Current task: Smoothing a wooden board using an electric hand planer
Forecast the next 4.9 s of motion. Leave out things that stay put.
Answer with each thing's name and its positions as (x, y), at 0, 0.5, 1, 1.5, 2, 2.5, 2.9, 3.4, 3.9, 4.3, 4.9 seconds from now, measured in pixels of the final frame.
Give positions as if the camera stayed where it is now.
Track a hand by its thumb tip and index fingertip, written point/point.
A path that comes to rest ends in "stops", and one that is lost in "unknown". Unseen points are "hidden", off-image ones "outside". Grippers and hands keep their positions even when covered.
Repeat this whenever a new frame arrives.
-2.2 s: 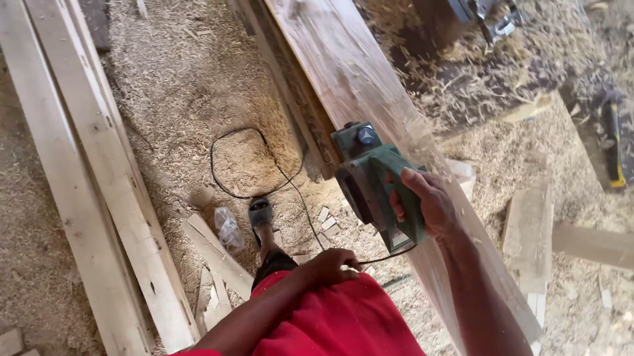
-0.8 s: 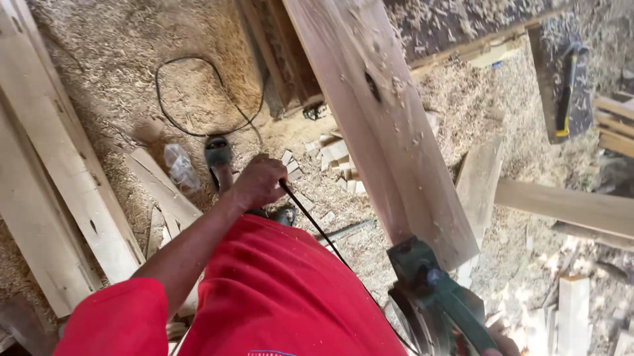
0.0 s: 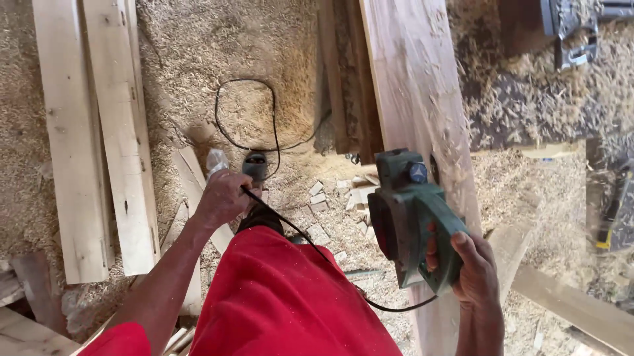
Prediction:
green electric hand planer: (414, 222) (381, 102) outside outside outside outside outside outside outside outside (227, 166)
black power cord: (277, 215) (237, 119) (233, 84) (248, 51) outside outside outside outside outside outside outside
left hand: (247, 193)/(251, 191) (219, 90)/(208, 94) (197, 10)/(196, 36) outside/(206, 9) outside outside outside outside outside outside outside
right hand: (456, 232)/(430, 230) (420, 91)/(399, 106) outside outside outside outside outside outside outside outside (227, 179)/(206, 183)

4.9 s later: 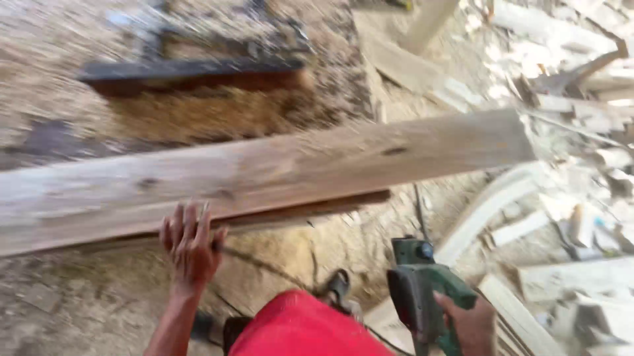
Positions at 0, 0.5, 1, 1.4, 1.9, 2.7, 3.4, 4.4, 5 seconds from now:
green electric hand planer: (426, 295) (573, 250) (569, 174) (579, 132) (554, 107) (496, 125) (368, 160) (557, 97) (505, 109)
black power cord: (267, 268) (455, 211) (464, 173) (502, 160) (549, 171) (531, 197) (469, 259) (532, 144) (541, 153)
left hand: (230, 227)/(213, 207) (423, 169)/(411, 143) (440, 158)/(438, 136) (461, 150)/(449, 129) (514, 167)/(499, 159) (493, 195)/(475, 187) (423, 266)/(406, 255) (497, 139)/(478, 121) (513, 151)/(497, 138)
right hand: (439, 292)/(447, 307) (582, 256)/(587, 266) (586, 180)/(593, 186) (610, 140)/(602, 127) (587, 105)/(578, 98) (518, 130)/(516, 121) (364, 168)/(360, 165) (589, 98)/(580, 91) (525, 116)/(523, 109)

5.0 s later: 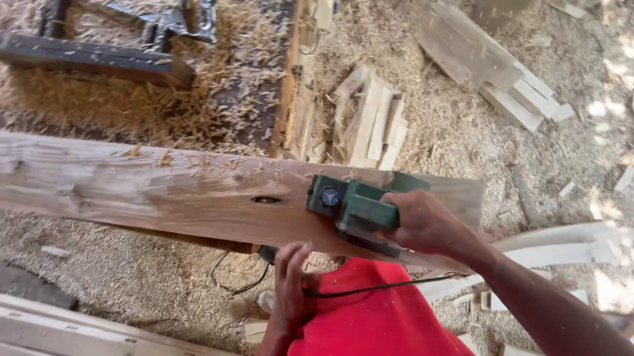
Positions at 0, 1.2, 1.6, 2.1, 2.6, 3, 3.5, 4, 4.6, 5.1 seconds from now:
green electric hand planer: (367, 210) (220, 215) (122, 195) (237, 181) (508, 213) (461, 186) (365, 190) (282, 182) (102, 164) (123, 178)
black power cord: (347, 293) outside outside outside (378, 265) (390, 264) outside outside outside outside
left hand: (320, 271)/(311, 246) outside outside outside (341, 239)/(332, 205) (351, 237)/(342, 204) (286, 325)/(323, 290) (183, 343)/(235, 302) outside/(77, 333) outside
right hand: (383, 233)/(389, 221) (224, 225)/(235, 211) (110, 199)/(116, 187) (240, 186)/(246, 169) (542, 232)/(542, 218) (487, 207)/(484, 195) (381, 203)/(387, 192) (293, 193)/(295, 181) (101, 162)/(105, 156) (120, 176)/(125, 162)

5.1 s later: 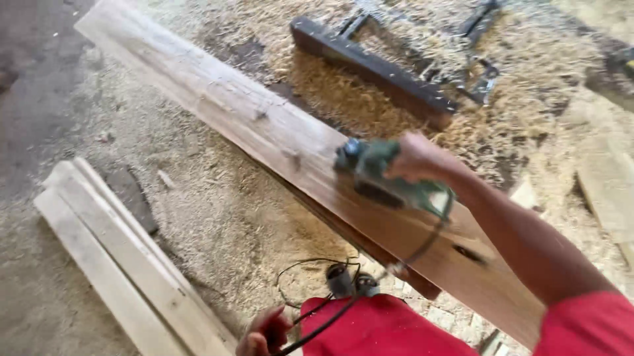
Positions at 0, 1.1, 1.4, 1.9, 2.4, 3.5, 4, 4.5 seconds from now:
green electric hand planer: (386, 176) (409, 196) (342, 166) (307, 131) (257, 94) (164, 21) outside (353, 196)
black power cord: (327, 324) (391, 308) (274, 261) (222, 192) (226, 179) (223, 114) (180, 120) (256, 136)
left hand: (257, 332)/(280, 305) (340, 270)/(364, 256) (218, 217)/(242, 204) (176, 171)/(196, 164) (169, 153)/(182, 146) (216, 80)/(227, 84) (140, 102)/(158, 101) (249, 108)/(260, 95)
right hand: (389, 175)/(397, 167) (415, 207)/(426, 200) (349, 176)/(356, 166) (315, 142)/(324, 136) (260, 97)/(265, 94) (161, 19)/(171, 20) outside (351, 196)/(362, 208)

